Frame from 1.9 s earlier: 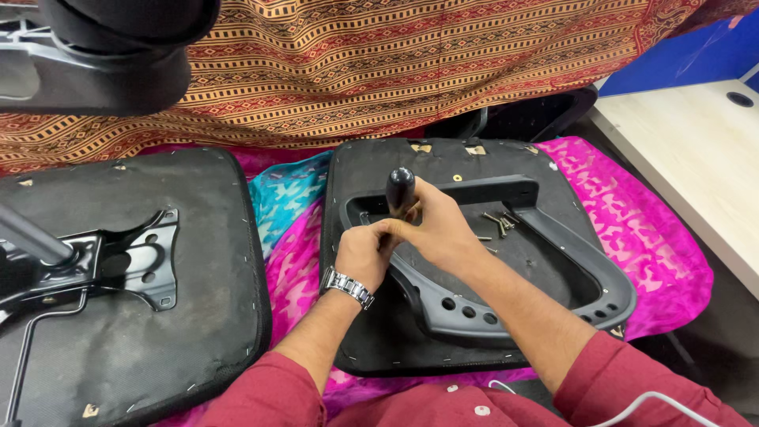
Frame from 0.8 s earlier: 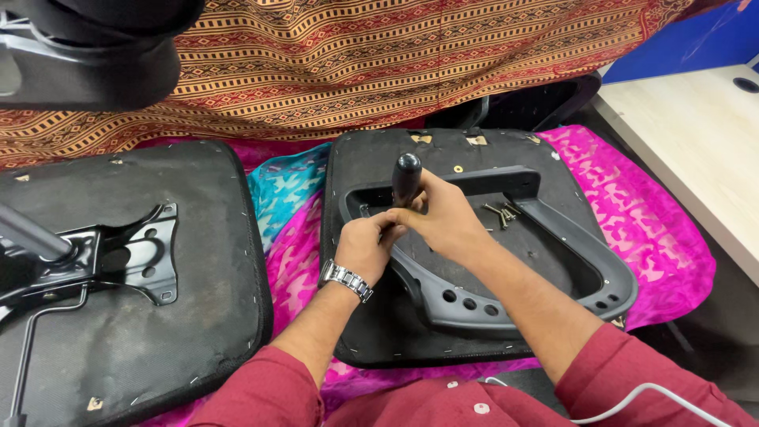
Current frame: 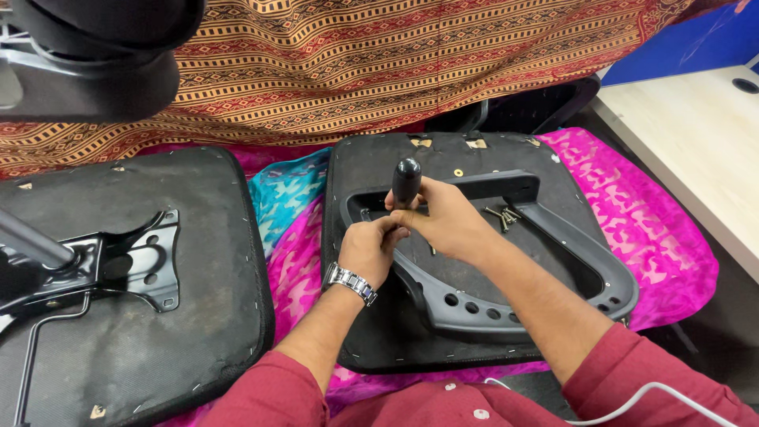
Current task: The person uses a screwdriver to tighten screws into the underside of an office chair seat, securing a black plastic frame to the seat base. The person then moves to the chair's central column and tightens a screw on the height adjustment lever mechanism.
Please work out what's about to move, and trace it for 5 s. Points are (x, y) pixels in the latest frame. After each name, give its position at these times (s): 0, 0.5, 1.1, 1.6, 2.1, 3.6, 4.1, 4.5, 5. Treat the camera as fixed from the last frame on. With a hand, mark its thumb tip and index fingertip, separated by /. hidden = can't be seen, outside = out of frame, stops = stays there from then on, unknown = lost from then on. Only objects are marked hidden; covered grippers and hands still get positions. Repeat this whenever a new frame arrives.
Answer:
right hand: (392, 220)/(393, 204) (399, 217)/(410, 200) (392, 221)/(404, 203) (388, 225)/(402, 205) (389, 218)/(389, 192) (397, 222)/(402, 202) (390, 221)/(400, 201) (391, 219)/(400, 205) (390, 218)/(406, 202)

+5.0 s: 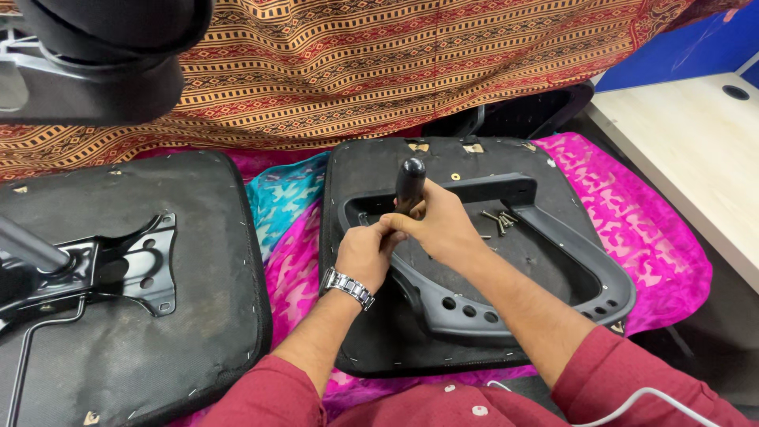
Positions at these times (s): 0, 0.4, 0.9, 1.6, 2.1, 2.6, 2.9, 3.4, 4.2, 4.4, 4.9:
right hand: (389, 222)/(404, 206) (392, 222)/(414, 213) (385, 226)/(391, 201) (386, 226)/(406, 210) (395, 224)/(392, 207) (393, 221)/(409, 207) (396, 225)/(412, 214) (381, 226)/(389, 203) (387, 227)/(385, 207) (385, 224)/(407, 208) (378, 231)/(383, 203)

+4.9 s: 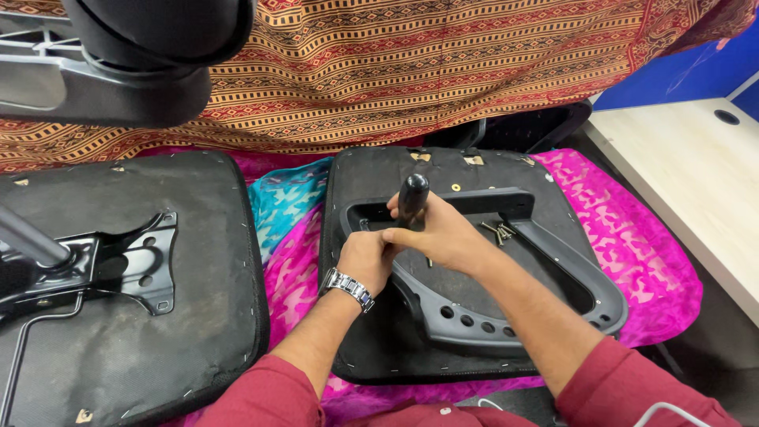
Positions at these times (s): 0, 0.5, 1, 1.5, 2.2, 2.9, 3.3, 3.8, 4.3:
black-handled screwdriver: (410, 205) (406, 199) (413, 198) (412, 202) (423, 209) (433, 201) (431, 201) (422, 201) (486, 178)
left hand: (404, 241)/(399, 242) (405, 241)/(399, 238) (405, 240)/(400, 235) (402, 241)/(404, 238) (407, 244)/(405, 234) (405, 242)/(401, 233) (403, 243)/(402, 234) (403, 239)/(406, 240) (391, 238)/(398, 226)
right hand: (385, 236)/(390, 208) (392, 229)/(393, 212) (391, 227)/(411, 212) (391, 238)/(398, 211) (395, 238)/(410, 227) (405, 231)/(428, 226) (405, 234)/(421, 222) (403, 235)/(399, 214) (452, 183)/(452, 193)

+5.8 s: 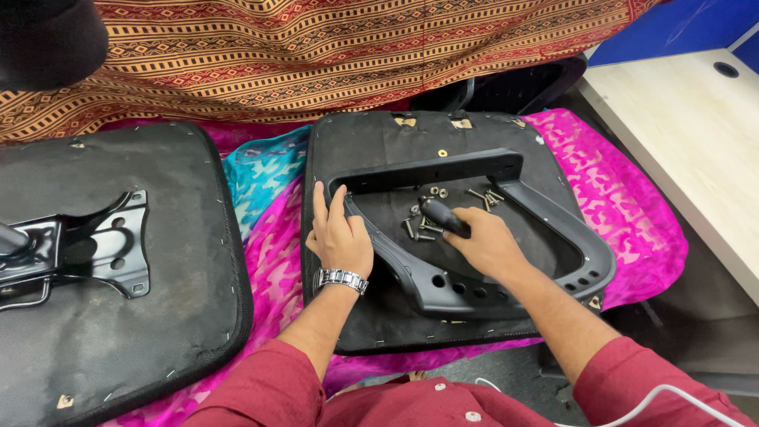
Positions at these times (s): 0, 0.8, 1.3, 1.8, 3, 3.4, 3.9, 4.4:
black-handled screwdriver: (446, 218) (428, 204) (422, 199) (376, 205) (375, 217) (370, 218) (360, 221) (357, 222)
left hand: (351, 218)/(343, 188) (352, 219)/(347, 191) (350, 221)/(332, 187) (355, 250)/(313, 214) (339, 226)/(334, 226) (339, 221)/(346, 226) (333, 222)/(341, 234) (336, 226)/(342, 235)
right hand: (443, 234)/(450, 213) (424, 220)/(433, 213) (416, 218)/(425, 218) (366, 223)/(370, 235) (363, 234)/(364, 242) (357, 238)/(359, 244) (351, 240)/(357, 246) (351, 245)/(359, 245)

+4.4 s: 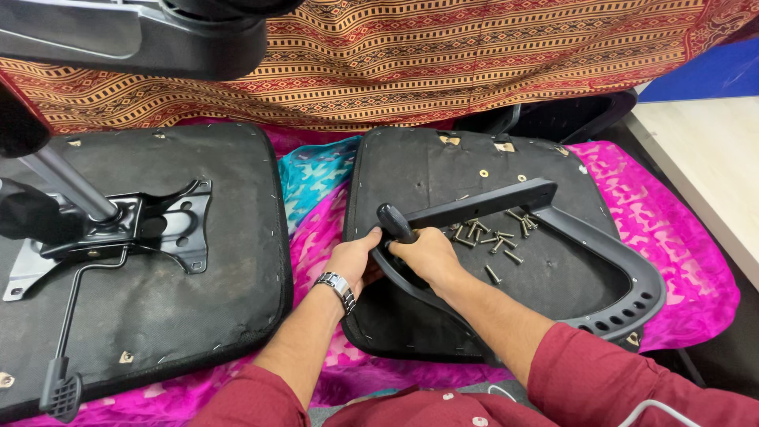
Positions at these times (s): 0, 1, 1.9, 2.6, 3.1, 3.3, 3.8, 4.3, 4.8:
black-handled screwdriver: (398, 227) (402, 236) (461, 188) (443, 192) (451, 191) (454, 192) stops
left hand: (379, 228)/(383, 238) (383, 245)/(383, 254) (378, 218)/(381, 252) (379, 218)/(383, 252) (378, 217)/(382, 250) (381, 219)/(375, 250) (379, 218)/(382, 250) stops
right hand: (391, 248)/(398, 249) (390, 254)/(393, 257) (448, 184)/(440, 190) (428, 193)/(420, 196) (438, 189)/(430, 193) (442, 188)/(434, 192) (451, 189)/(442, 192) (445, 192)/(436, 193) (443, 194)/(433, 197)

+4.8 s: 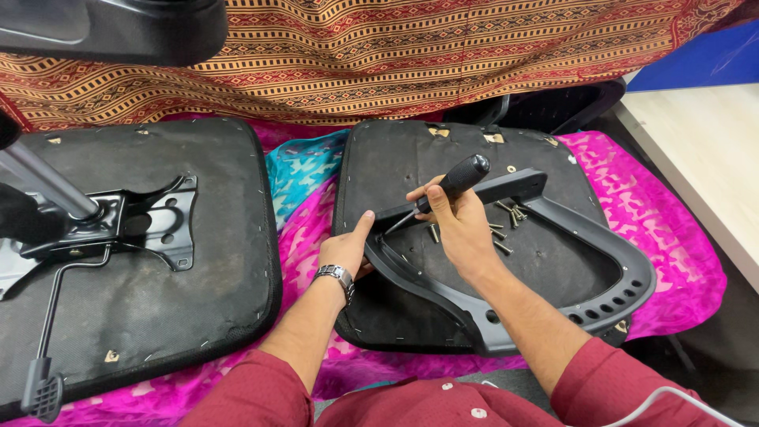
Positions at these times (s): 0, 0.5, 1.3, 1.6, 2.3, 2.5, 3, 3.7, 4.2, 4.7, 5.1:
black-handled screwdriver: (446, 186) (447, 187) (455, 186) (452, 188) (456, 195) (459, 195) (460, 195) stops
left hand: (369, 214)/(372, 245) (376, 234)/(376, 242) (380, 235)/(377, 245) (381, 235)/(378, 246) (383, 239)/(376, 243) (382, 239)/(374, 245) (381, 235)/(378, 243) (382, 236)/(368, 244) stops
right hand: (432, 185)/(422, 189) (432, 187)/(421, 192) (443, 184)/(435, 186) (438, 185)/(430, 188) (443, 191)/(431, 197) (446, 193)/(434, 198) (446, 193)/(434, 197) (449, 194)/(438, 197) (450, 194)/(440, 197) stops

